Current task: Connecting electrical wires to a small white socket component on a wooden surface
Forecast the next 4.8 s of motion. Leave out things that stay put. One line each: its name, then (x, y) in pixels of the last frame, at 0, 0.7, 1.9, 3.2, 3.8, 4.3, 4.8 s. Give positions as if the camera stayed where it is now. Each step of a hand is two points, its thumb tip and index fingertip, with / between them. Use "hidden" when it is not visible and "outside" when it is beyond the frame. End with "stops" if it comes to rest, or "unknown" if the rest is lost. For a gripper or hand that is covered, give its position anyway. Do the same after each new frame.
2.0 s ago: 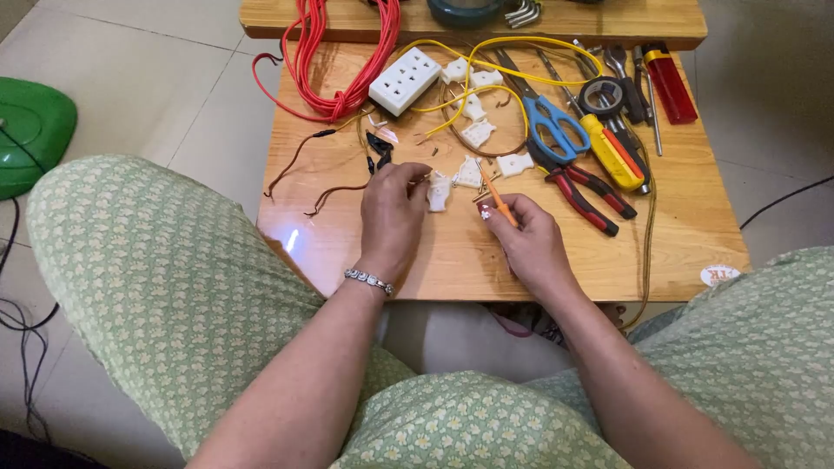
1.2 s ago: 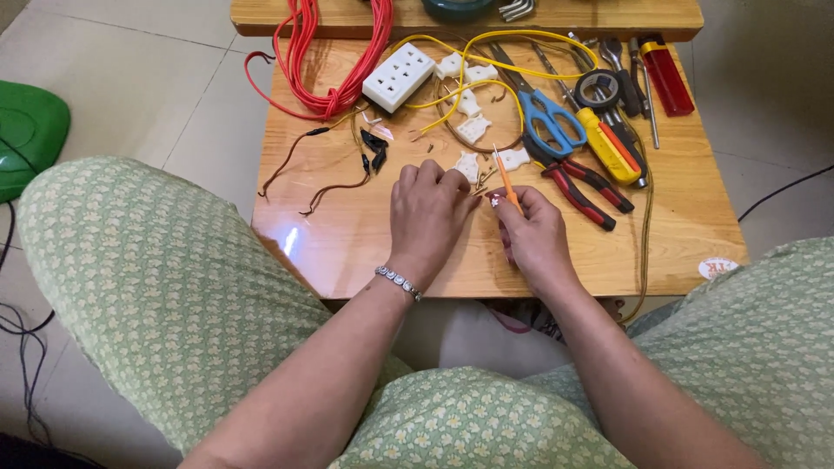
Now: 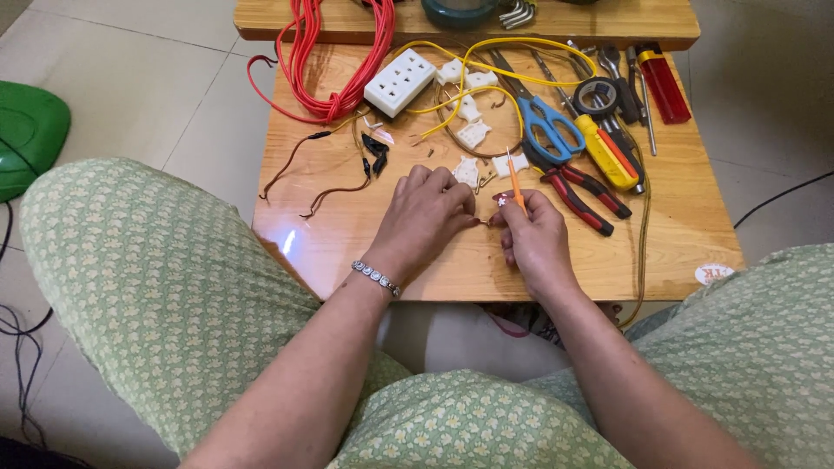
small orange screwdriver: (516, 188) (512, 190) (511, 191) (480, 193) (468, 198) (463, 197) (461, 198)
brass plug pin: (481, 221) (483, 223) (479, 211) (439, 165) (438, 171) stops
left hand: (473, 223)/(465, 215) (479, 223)/(472, 215) (477, 213)/(470, 206) (438, 173)/(435, 160) (427, 159)/(432, 149) stops
right hand: (506, 203)/(501, 201) (500, 204)/(498, 203) (493, 208)/(496, 205) (483, 218)/(486, 196) (477, 220)/(482, 201) (477, 216)/(477, 202) (477, 216)/(474, 209)

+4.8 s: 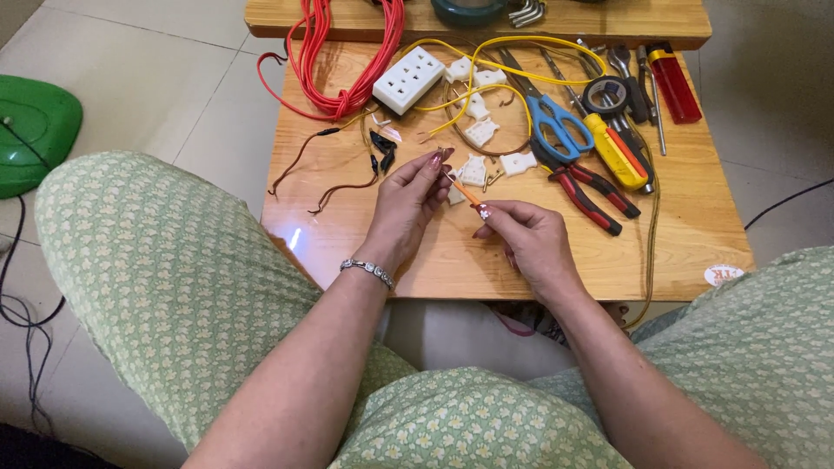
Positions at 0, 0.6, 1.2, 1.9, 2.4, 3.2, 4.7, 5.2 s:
left hand: (438, 158)/(443, 152) (437, 160)/(442, 151) (440, 163)/(444, 156) (442, 165)/(443, 158) stops

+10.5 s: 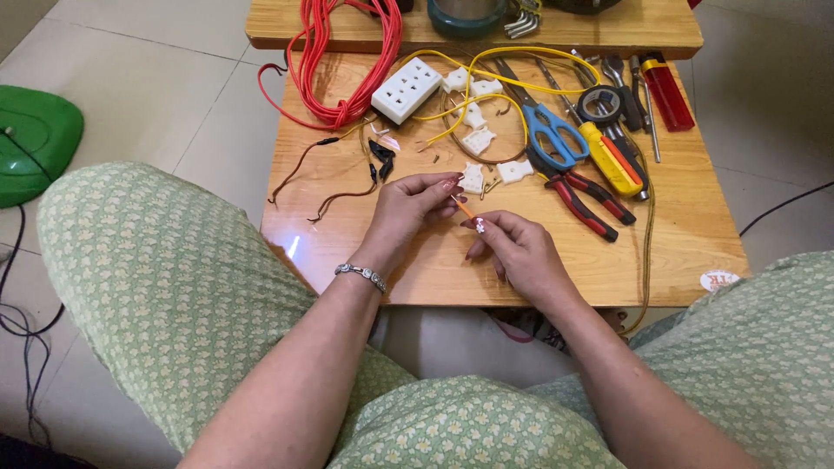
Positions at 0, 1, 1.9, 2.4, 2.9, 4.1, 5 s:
left hand: (450, 183)/(452, 175) (448, 188)/(448, 183) (456, 202)/(454, 199) (455, 199)/(454, 196) (455, 200)/(456, 199) (452, 194)/(453, 196) (438, 178)/(444, 176)
right hand: (482, 225)/(470, 227) (480, 228)/(475, 223) (497, 226)/(487, 217) (496, 228)/(483, 223) (495, 235)/(483, 226) (491, 229)/(484, 214) (489, 226)/(480, 216)

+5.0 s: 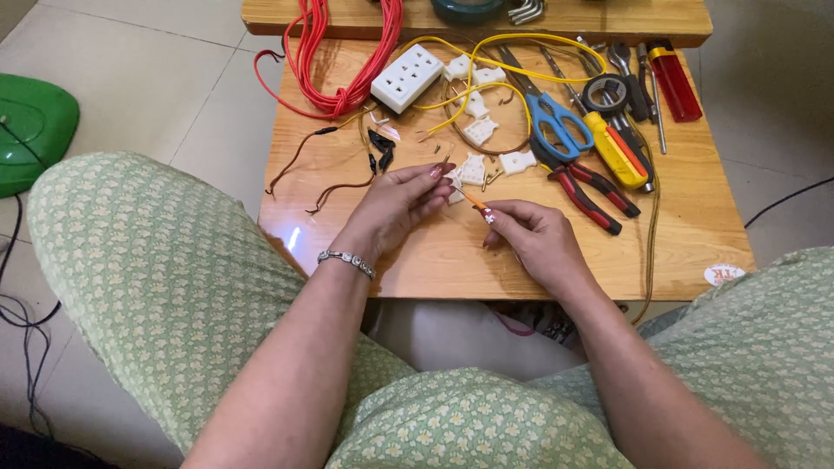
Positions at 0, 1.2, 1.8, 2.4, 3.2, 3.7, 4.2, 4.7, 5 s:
small orange screwdriver: (478, 205) (483, 197) (483, 197) (489, 205) (489, 211) (487, 209) (513, 197) (514, 192) (513, 206)
brass plug pin: (446, 163) (448, 163) (452, 164) (460, 176) (466, 184) (465, 179) (434, 149) (411, 147) (403, 150)
left hand: (437, 171)/(444, 168) (445, 170)/(453, 171) (447, 171)/(455, 175) (455, 179)/(460, 184) (456, 190)/(460, 192) (454, 184)/(460, 187) (428, 156)/(429, 156) (415, 153)/(416, 156) (411, 155)/(405, 146)
right hand: (489, 219)/(480, 209) (488, 213)/(483, 199) (493, 217)/(486, 202) (504, 218)/(498, 205) (501, 228)/(496, 219) (494, 225)/(491, 215) (513, 209)/(527, 203) (517, 204)/(526, 203) (527, 194)/(528, 196)

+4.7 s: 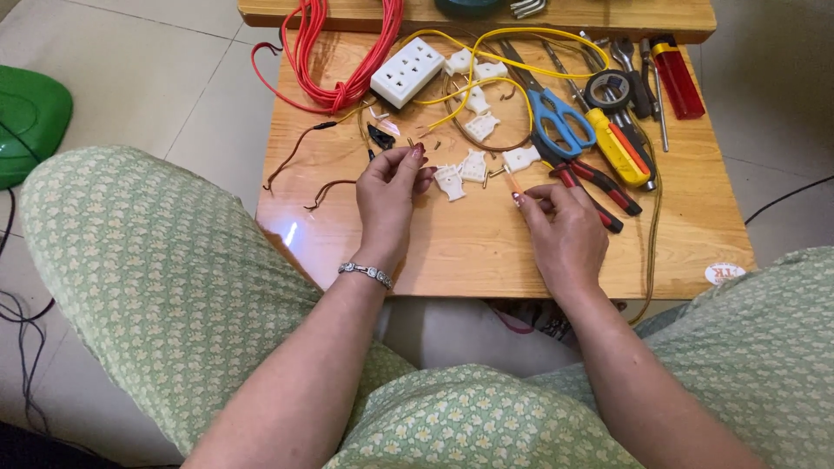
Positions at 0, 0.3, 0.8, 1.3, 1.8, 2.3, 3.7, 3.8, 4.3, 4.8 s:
small orange screwdriver: (516, 190) (515, 204) (511, 185) (504, 179) (504, 179) (504, 179) (504, 179) (504, 179) (504, 179) (499, 169)
brass plug pin: (412, 145) (404, 147) (436, 164) (482, 196) (490, 191) (498, 194) hidden hidden hidden hidden
white plug casing half: (450, 182) (450, 182) (450, 182) (450, 182) (450, 182) (453, 181) (456, 172) (456, 173) (453, 159) (450, 168)
white plug casing half: (473, 165) (473, 165) (473, 165) (473, 165) (473, 165) (473, 165) (477, 204) (476, 201) (472, 190) (485, 180)
left hand: (417, 150)/(417, 153) (412, 152)/(406, 143) (446, 171)/(442, 153) (482, 206)/(480, 195) (474, 200)/(438, 155) (465, 203)/(437, 169) (474, 192)/(438, 161) (477, 186)/(437, 166) (439, 175)/(444, 154) (444, 175)/(445, 162)
right hand: (518, 202)/(528, 201) (529, 192)/(530, 194) (510, 205)/(520, 188) (484, 215)/(486, 207) (495, 208)/(495, 201) (500, 208)/(500, 199) (500, 206)/(501, 201) (484, 216)/(480, 213) (479, 219)/(473, 210) (498, 207)/(500, 202)

